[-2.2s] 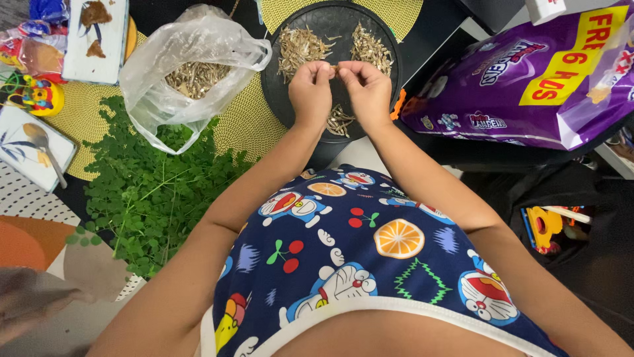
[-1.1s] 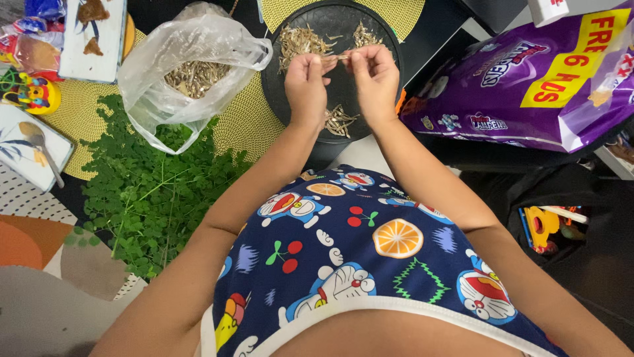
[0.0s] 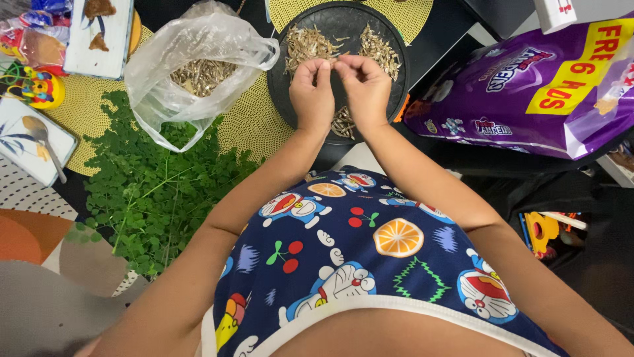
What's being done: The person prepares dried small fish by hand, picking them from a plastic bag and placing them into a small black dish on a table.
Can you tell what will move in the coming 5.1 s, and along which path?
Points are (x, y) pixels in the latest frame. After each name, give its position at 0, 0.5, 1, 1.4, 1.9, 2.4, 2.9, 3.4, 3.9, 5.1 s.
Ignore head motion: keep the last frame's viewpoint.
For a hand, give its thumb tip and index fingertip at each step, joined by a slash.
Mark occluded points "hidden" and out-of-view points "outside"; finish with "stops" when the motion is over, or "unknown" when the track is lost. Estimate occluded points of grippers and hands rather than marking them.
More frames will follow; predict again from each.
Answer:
small dried fish: hidden hidden hidden hidden hidden hidden (342, 107) (345, 98) (334, 87) hidden
left hand: (325, 64)/(325, 65) (322, 65)/(323, 65) (297, 52)/(297, 52) (304, 67)/(307, 61) (330, 72)/(331, 70) (337, 112)/(335, 105) (338, 105)/(336, 100) (345, 101)/(341, 97) (330, 96)/(333, 97) (328, 109)/(325, 106)
right hand: (338, 67)/(341, 58) (352, 60)/(347, 59) (355, 54)/(350, 55) (349, 53)/(345, 56) (342, 56)/(338, 58) (386, 56)/(389, 53) (350, 110)/(348, 101) (350, 83)/(349, 87) (383, 71)/(377, 67) (345, 67)/(344, 63)

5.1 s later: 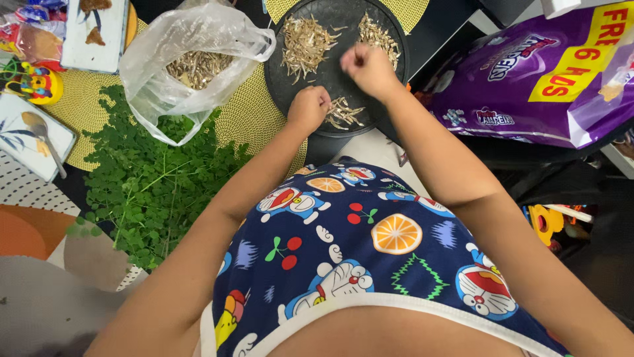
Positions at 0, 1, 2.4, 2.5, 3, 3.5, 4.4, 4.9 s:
left hand: (329, 106)/(326, 103) (331, 79)/(330, 80) (332, 92)/(330, 86) (335, 93)/(332, 89) (330, 96)/(329, 89) (340, 107)/(338, 108) (346, 101)/(344, 98) (348, 97)/(351, 91)
right hand: (345, 63)/(345, 59) (348, 70)/(343, 69) (350, 99)/(351, 97) (347, 93)/(348, 92) (379, 64)/(379, 62) (397, 61)/(396, 57) (384, 73)/(387, 72) (375, 63)/(373, 68)

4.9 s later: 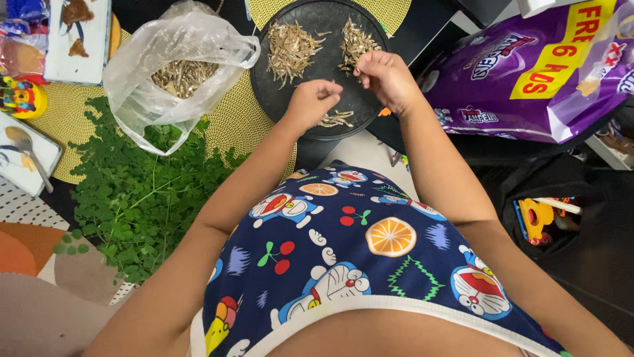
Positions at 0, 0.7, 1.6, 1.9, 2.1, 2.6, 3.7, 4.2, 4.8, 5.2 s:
left hand: (337, 97)/(340, 92) (308, 57)/(304, 55) (318, 73)/(305, 50) (321, 71)/(312, 52) (326, 70)/(310, 61) (286, 57)/(282, 50) (324, 100)/(317, 101) (299, 81)/(298, 81) (313, 99)/(312, 88) (316, 106)/(313, 103)
right hand: (362, 63)/(361, 68) (364, 74)/(365, 69) (333, 64)/(321, 49) (335, 70)/(335, 67) (336, 67)/(335, 68) (340, 108)/(338, 107) (332, 96)/(331, 97) (362, 56)/(362, 59) (344, 100)/(342, 99) (344, 101)/(341, 98)

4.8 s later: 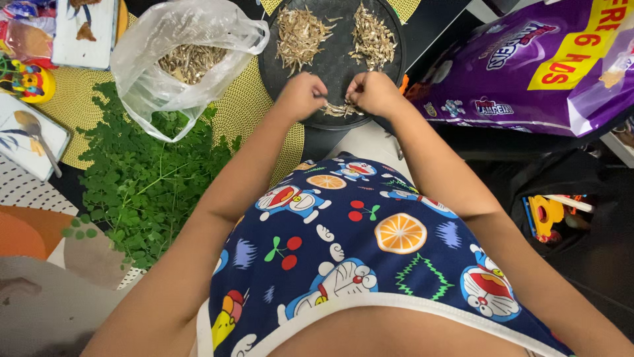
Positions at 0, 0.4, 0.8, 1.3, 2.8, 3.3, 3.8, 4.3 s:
small dried fish: hidden (338, 101) (332, 94) (337, 81) (336, 78) (336, 73) (337, 66) (334, 94)
left hand: (321, 96)/(321, 84) (324, 102)/(321, 100) (326, 93)/(326, 85) (331, 74)/(321, 70) (331, 83)/(326, 83) (334, 83)/(335, 81) (331, 72)/(330, 65) (326, 101)/(325, 95)
right hand: (353, 97)/(350, 96) (353, 98)/(350, 95) (340, 97)/(339, 95) (340, 77)/(338, 83) (341, 79)/(341, 81) (373, 48)/(374, 50) (355, 59)/(351, 61) (350, 85)/(345, 88)

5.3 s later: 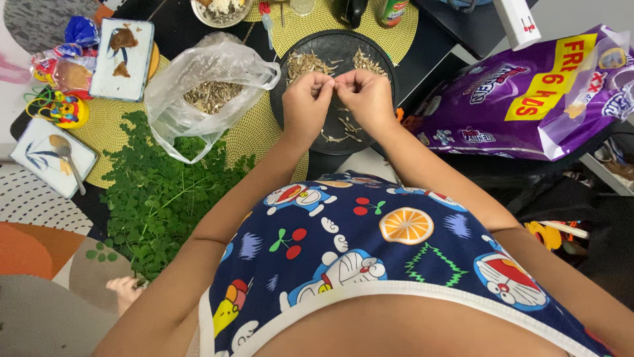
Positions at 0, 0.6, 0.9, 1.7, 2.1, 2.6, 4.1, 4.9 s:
small dried fish: (334, 80) (332, 73) (331, 72) (343, 72) (342, 78) (337, 71) (339, 67) (344, 75)
left hand: (331, 82)/(330, 80) (322, 74)/(322, 73) (315, 74)/(317, 73) (300, 81)/(298, 78) (332, 78)/(330, 70) (331, 69)/(331, 69) (335, 68)/(333, 70) (338, 75)/(337, 77)
right hand: (337, 86)/(338, 86) (342, 73)/(340, 71) (345, 71)/(343, 69) (361, 65)/(360, 64) (349, 75)/(346, 75) (338, 76)/(338, 71) (345, 65)/(343, 67) (355, 66)/(355, 70)

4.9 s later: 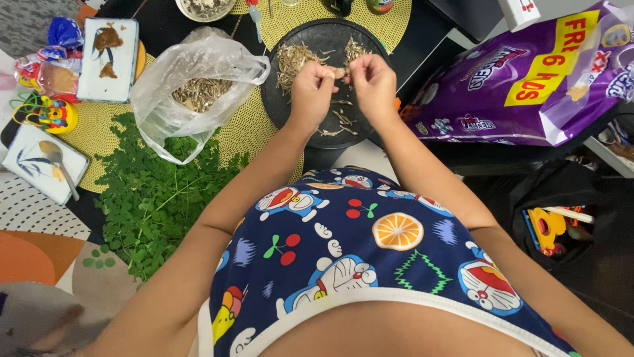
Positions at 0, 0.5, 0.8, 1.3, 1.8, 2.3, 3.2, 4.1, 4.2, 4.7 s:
small dried fish: hidden (340, 102) (340, 102) (340, 102) (340, 102) (340, 102) (340, 102) (332, 99) (332, 100) (331, 91)
left hand: (333, 73)/(332, 76) (326, 75)/(326, 76) (325, 77)/(326, 78) (327, 78)/(328, 78) (330, 75)/(333, 76) (334, 79)/(336, 79) (285, 78)/(289, 80) (325, 102)/(325, 101) (324, 99)/(323, 100) (326, 91)/(325, 92)
right hand: (350, 64)/(351, 67) (370, 69)/(376, 65) (378, 68)/(372, 66) (351, 71)/(354, 69) (343, 70)/(342, 72) (353, 64)/(354, 68) (377, 65)/(378, 65) (338, 99)/(341, 96) stops

